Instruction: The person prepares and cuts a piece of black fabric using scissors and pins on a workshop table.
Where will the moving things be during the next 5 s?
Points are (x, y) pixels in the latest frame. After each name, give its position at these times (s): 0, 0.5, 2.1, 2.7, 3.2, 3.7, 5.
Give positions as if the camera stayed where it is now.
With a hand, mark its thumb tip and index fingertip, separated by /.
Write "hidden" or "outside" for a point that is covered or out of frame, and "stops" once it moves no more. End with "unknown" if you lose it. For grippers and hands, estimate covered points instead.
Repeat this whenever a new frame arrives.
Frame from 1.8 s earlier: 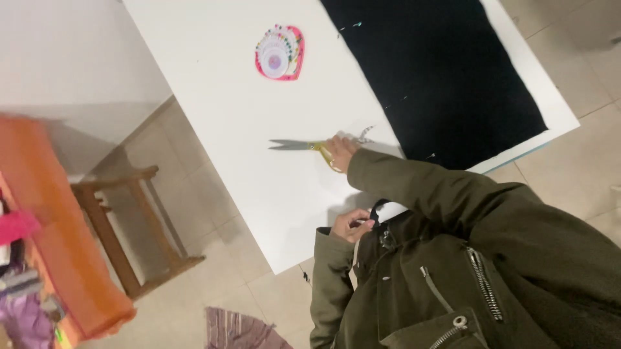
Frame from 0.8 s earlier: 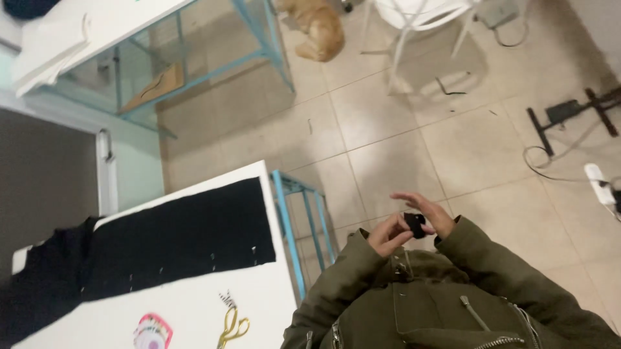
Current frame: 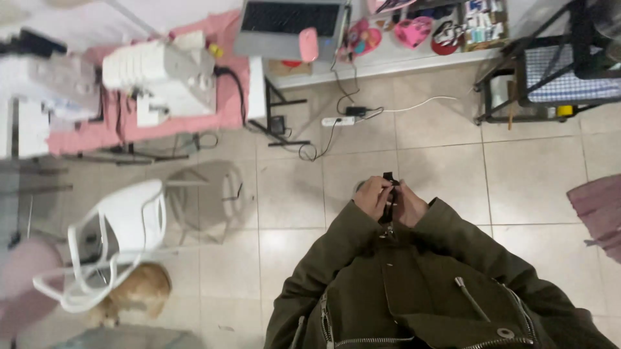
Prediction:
narrow black fabric strip: (389, 192) (487, 64) hidden hidden hidden hidden hidden
left hand: (388, 189)/(387, 184) (448, 89)/(466, 76) outside outside outside outside outside
right hand: (401, 181)/(379, 186) (507, 41)/(495, 42) outside outside outside outside outside

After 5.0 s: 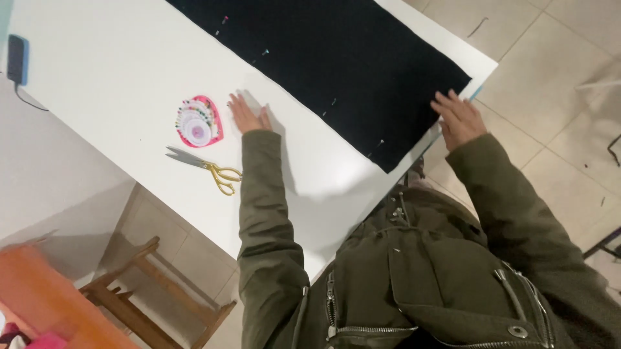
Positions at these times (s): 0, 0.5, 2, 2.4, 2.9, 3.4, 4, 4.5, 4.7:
large pinned black fabric: (344, 63) (344, 63) (345, 50) (345, 50) (342, 50) (341, 53) (348, 52) (306, 19) (306, 19)
left hand: (266, 107)/(240, 92) (394, 176)/(393, 156) (336, 110)/(334, 106) (337, 112)/(335, 109) (336, 112)/(335, 109) (342, 115)/(334, 109) (400, 159)/(394, 144) (475, 62)/(430, 55) (450, 70)/(414, 64)
right hand: (444, 121)/(433, 104) (479, 97)/(463, 84) (403, 11)/(396, 8) (405, 11)/(401, 9) (406, 10)/(401, 9) (413, 21)/(405, 19) (479, 65)/(467, 70) outside outside

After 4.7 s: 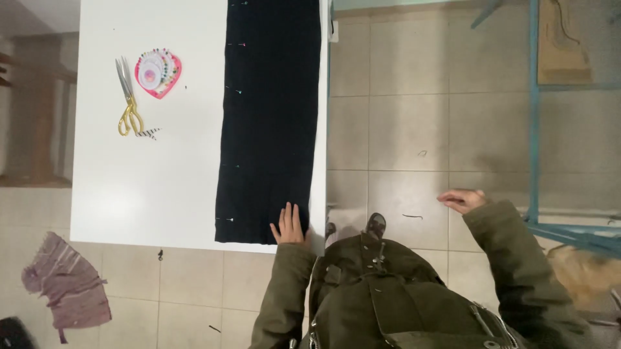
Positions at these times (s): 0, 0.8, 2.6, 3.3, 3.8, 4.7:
large pinned black fabric: (270, 111) (282, 56) outside outside outside outside
left hand: (310, 231)/(296, 205) (292, 222)/(285, 210) unknown
right hand: (443, 203)/(437, 196) outside outside outside outside outside

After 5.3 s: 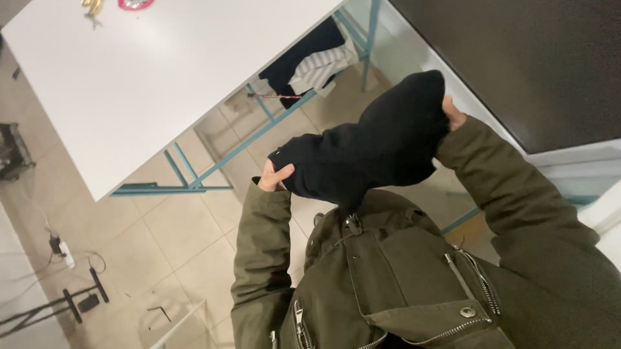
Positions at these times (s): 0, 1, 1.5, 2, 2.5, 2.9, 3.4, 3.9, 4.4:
large pinned black fabric: (364, 150) (237, 228) (241, 230) (271, 204) (255, 215) (233, 241) (224, 224) (212, 233) (204, 238)
left hand: (291, 168)/(299, 148) (184, 258)/(184, 235) (192, 272)/(196, 251) (191, 282)/(210, 261) (195, 295)/(208, 257) (187, 306)/(195, 263) (172, 311)/(173, 270) (145, 319)/(154, 269) (160, 309)/(161, 268)
right hand: (456, 99)/(415, 105) (292, 165)/(296, 170) (292, 156)/(295, 165) (336, 118)/(344, 128) (315, 140)/(299, 150) (277, 180)/(265, 188) (243, 199)/(232, 206) (259, 170)/(248, 171) (236, 199)/(231, 201)

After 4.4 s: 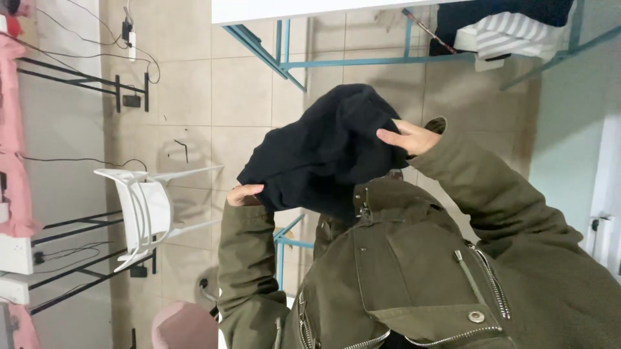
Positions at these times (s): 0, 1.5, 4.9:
large pinned black fabric: (325, 150) (325, 160) (383, 113)
left hand: (256, 190)/(269, 149) (269, 195)/(281, 163) (351, 130)/(344, 119)
right hand: (380, 135)/(365, 130) (390, 135)/(371, 139) (363, 107)/(358, 65)

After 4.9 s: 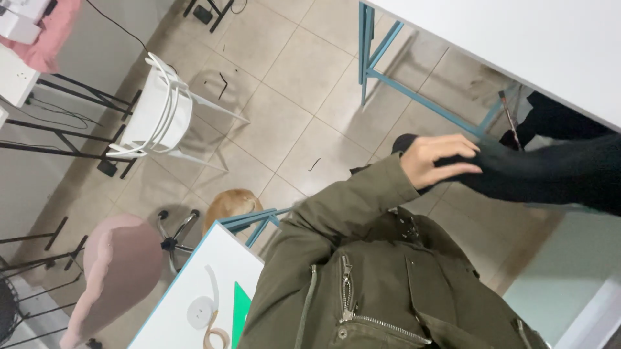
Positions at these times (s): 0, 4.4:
large pinned black fabric: (534, 174) (609, 18)
left hand: (471, 170)/(471, 157) outside
right hand: (533, 160)/(562, 124) outside

